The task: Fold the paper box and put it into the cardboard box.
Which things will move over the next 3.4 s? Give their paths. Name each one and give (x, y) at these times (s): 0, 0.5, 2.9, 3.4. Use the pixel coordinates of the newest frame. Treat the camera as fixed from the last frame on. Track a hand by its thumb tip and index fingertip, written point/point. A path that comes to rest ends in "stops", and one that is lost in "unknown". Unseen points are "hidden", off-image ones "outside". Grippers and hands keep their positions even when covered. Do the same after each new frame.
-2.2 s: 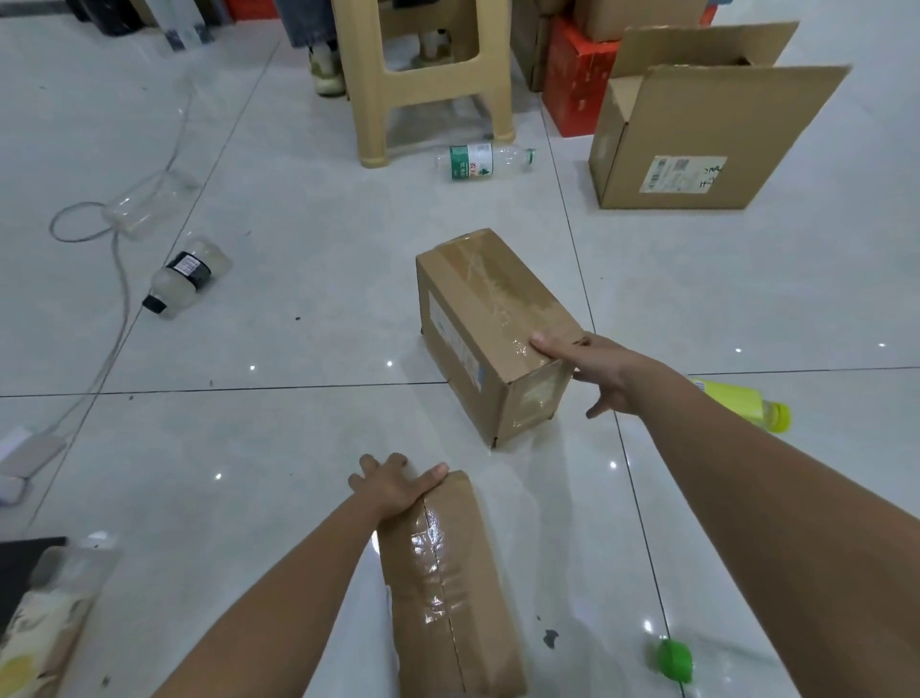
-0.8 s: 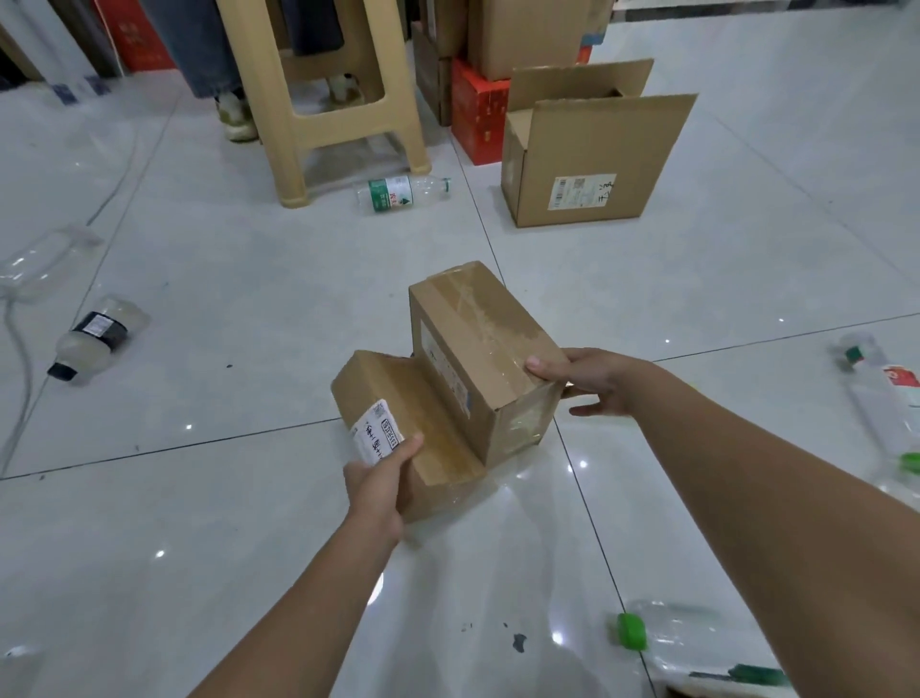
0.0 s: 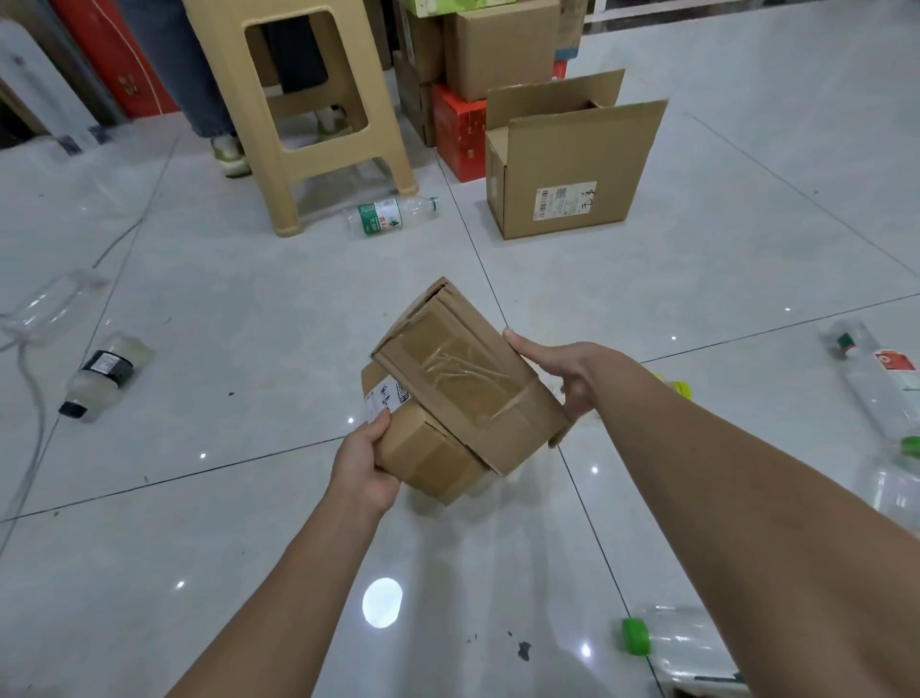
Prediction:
taped brown cardboard box: (467, 377) (516, 291) (568, 427) hidden
shallow cardboard box with white label: (417, 439) (443, 347) (438, 428) hidden
left hand: (395, 413)/(401, 404) (445, 383)/(434, 357) (487, 452)/(499, 459) unknown
right hand: (497, 336)/(535, 372) (485, 343)/(481, 348) (497, 434)/(510, 425) unknown

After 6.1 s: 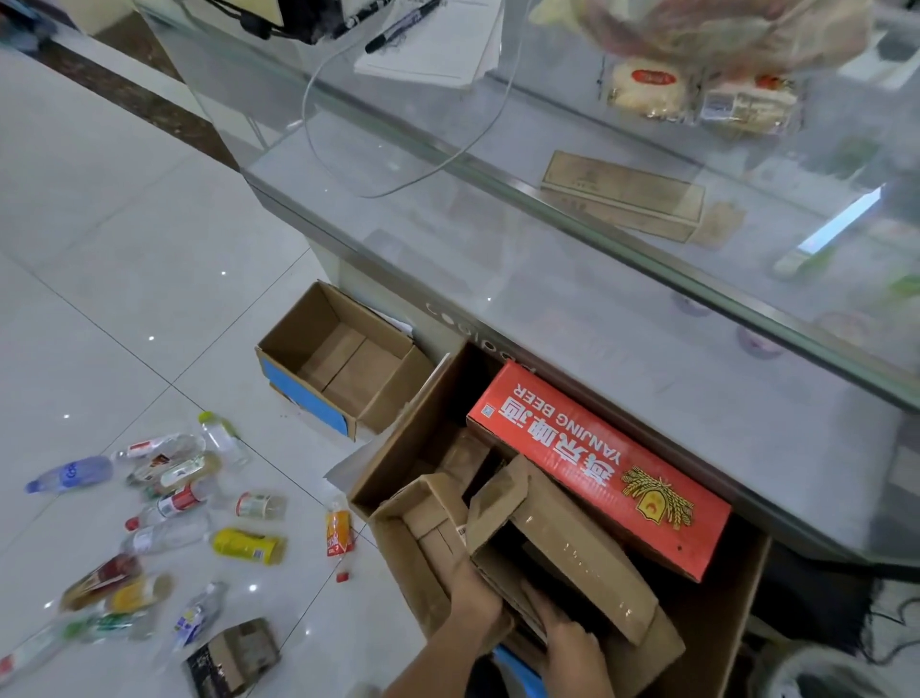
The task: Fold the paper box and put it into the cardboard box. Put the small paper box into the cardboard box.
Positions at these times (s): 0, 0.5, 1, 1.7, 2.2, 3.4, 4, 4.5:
taped brown cardboard box: hidden hidden (551, 531) (494, 478) stops
small cardboard box with black tape: (230, 659) (230, 659) (230, 659) (230, 659) (230, 659) (230, 659) (219, 627) (209, 636)

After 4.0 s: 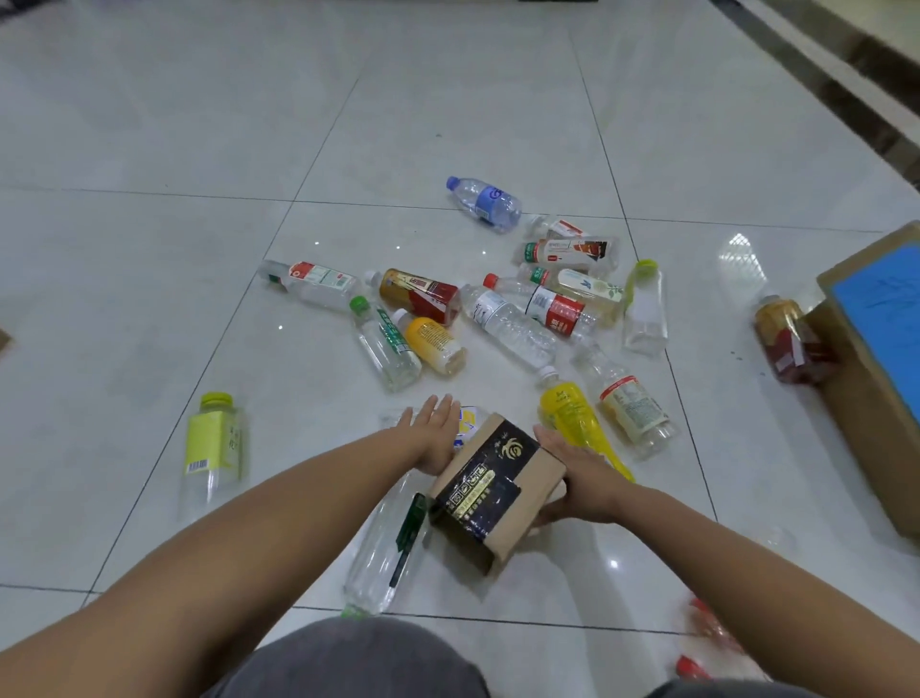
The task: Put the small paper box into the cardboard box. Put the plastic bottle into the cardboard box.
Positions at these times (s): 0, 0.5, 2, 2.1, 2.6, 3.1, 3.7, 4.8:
yellow plastic bottle: (578, 423) (578, 423) hidden hidden hidden hidden hidden (590, 461)
left hand: (460, 450)/(455, 398) (481, 430)/(477, 375) unknown
right hand: (526, 517)/(533, 420) (590, 502)/(508, 392) unknown

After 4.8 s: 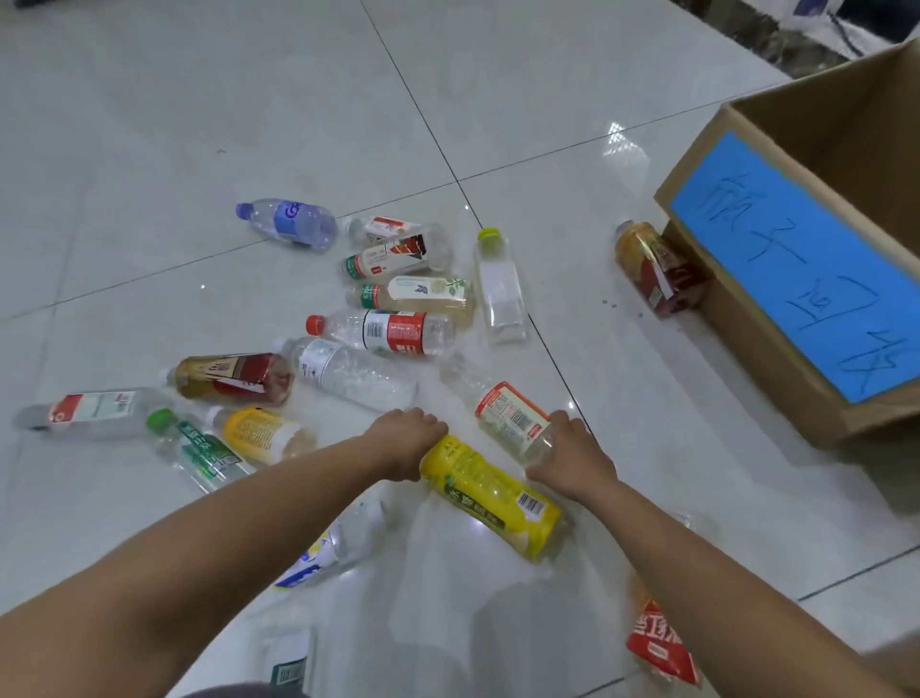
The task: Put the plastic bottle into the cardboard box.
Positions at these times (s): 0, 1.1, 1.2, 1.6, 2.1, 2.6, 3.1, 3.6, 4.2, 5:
yellow plastic bottle: (489, 496) (547, 419) (558, 412) (555, 397) (739, 197) outside outside stops
clear bottle with orange-edged label: (506, 413) (469, 372) (470, 371) (497, 376) (689, 138) outside hidden hidden hidden hidden
orange-label bottle with red cap: (664, 626) (664, 626) (664, 626) (664, 626) (664, 626) (664, 626) (664, 626) (664, 626) (664, 626) (583, 335)
left hand: (421, 467)/(440, 426) (490, 474)/(464, 449) (503, 475)/(487, 457) (488, 467)/(520, 461) (674, 257)/(679, 253) outside (832, 310)/outside (633, 363)/(702, 306) (519, 346)/(558, 286) (536, 331)/(538, 309)
right hand: (527, 472)/(548, 426) (562, 409)/(566, 452) (522, 414)/(514, 453) (503, 441)/(540, 442) (684, 201)/(717, 253) outside outside (731, 588)/(636, 522) (638, 394)/(667, 409) (559, 334)/(559, 364)

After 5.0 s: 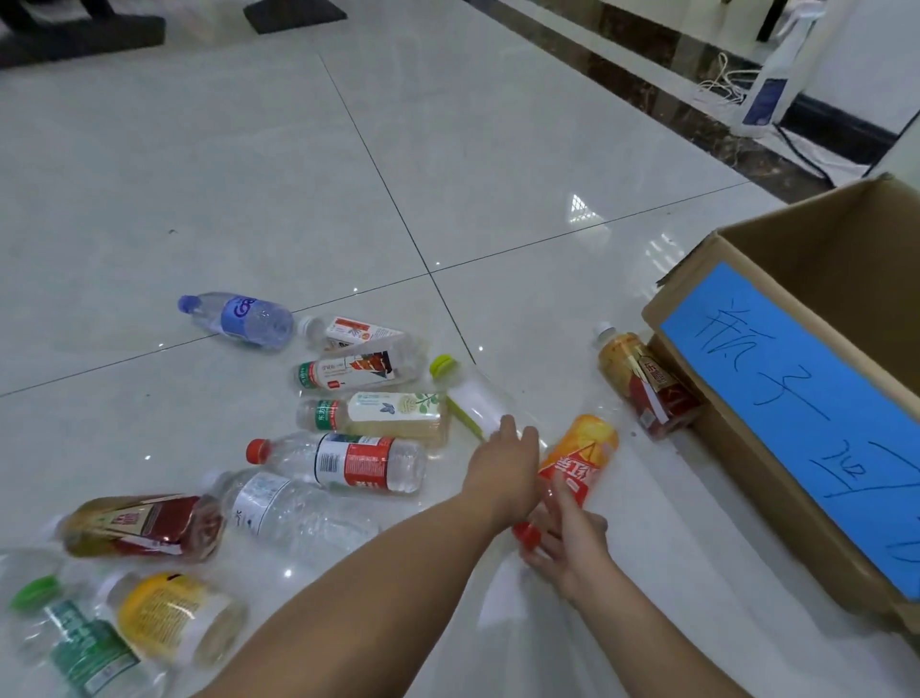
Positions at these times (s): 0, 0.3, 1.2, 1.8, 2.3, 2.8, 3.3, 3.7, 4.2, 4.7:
orange-label bottle with red cap: (574, 463) (615, 490) (611, 511) (796, 328) outside outside outside hidden hidden hidden
clear bottle with lime cap: (474, 402) (518, 427) (541, 466) (690, 275) outside outside hidden hidden hidden hidden
red and gold tea bottle: (647, 381) (647, 381) (647, 381) (647, 381) (647, 381) (647, 381) (647, 381) (621, 357) (625, 366) (595, 403)
left hand: (522, 472)/(523, 440) (488, 447)/(506, 388) (507, 515)/(484, 454) (669, 348)/(647, 327) outside outside (602, 410)/(582, 321) (408, 405)/(403, 319) (414, 397)/(399, 341) (404, 396)/(406, 353)
right hand: (548, 472)/(547, 499) (593, 499)/(596, 535) (594, 523)/(602, 563) (715, 341)/(718, 402) outside outside (697, 425)/(735, 364) (575, 404)/(610, 353) (609, 389)/(630, 350) (573, 400)/(597, 371)

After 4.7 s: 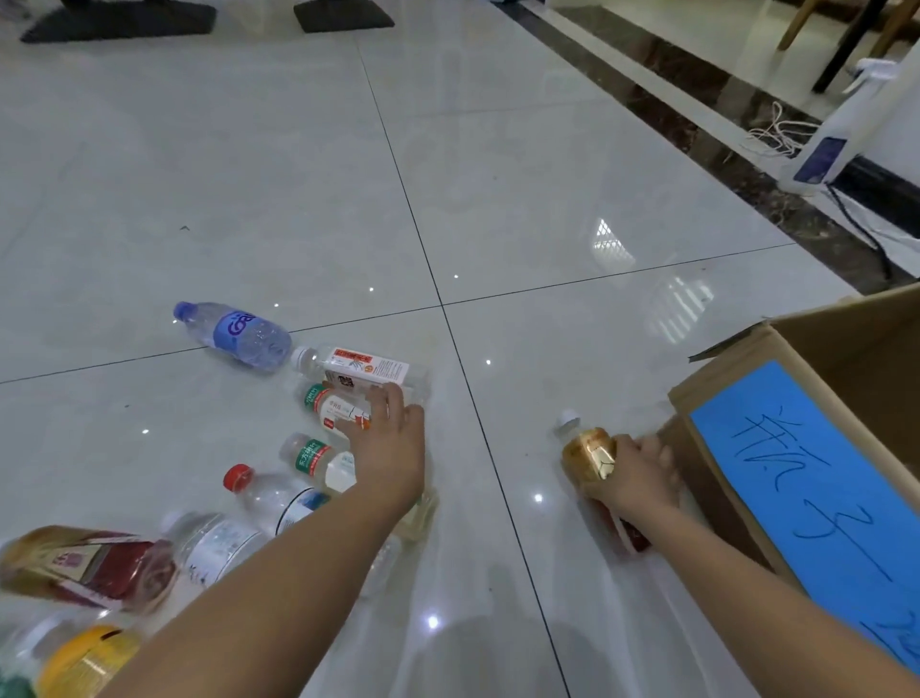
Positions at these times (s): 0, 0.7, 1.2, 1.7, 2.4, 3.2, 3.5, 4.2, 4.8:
red and gold tea bottle: (604, 478) (578, 519) (594, 511) (570, 495) outside outside hidden hidden hidden
clear bottle with white and brown label: (349, 412) (425, 434) (498, 431) (486, 431) (868, 303) outside outside hidden hidden
water bottle with red cap and label: (295, 509) (295, 509) (295, 509) (295, 509) (295, 509) (295, 509) (295, 509) (295, 509) (397, 561)
pale tea bottle with green neck band: (352, 478) (352, 478) (352, 478) (352, 478) (352, 478) (352, 478) (352, 478) (352, 478) (419, 482)
left hand: (394, 453)/(402, 402) (429, 508)/(452, 441) (477, 504)/(440, 438) (493, 509)/(459, 469) (904, 424)/(883, 386) (896, 483)/(894, 364) (460, 427)/(447, 337) (267, 541)/(271, 459) (364, 591)/(374, 472)
right hand: (581, 478)/(611, 446) (567, 551)/(589, 485) (536, 556)/(560, 567) (544, 569)/(545, 569) (919, 407)/outside outside (526, 417)/(566, 339) (323, 585)/(337, 465) (479, 546)/(397, 459)

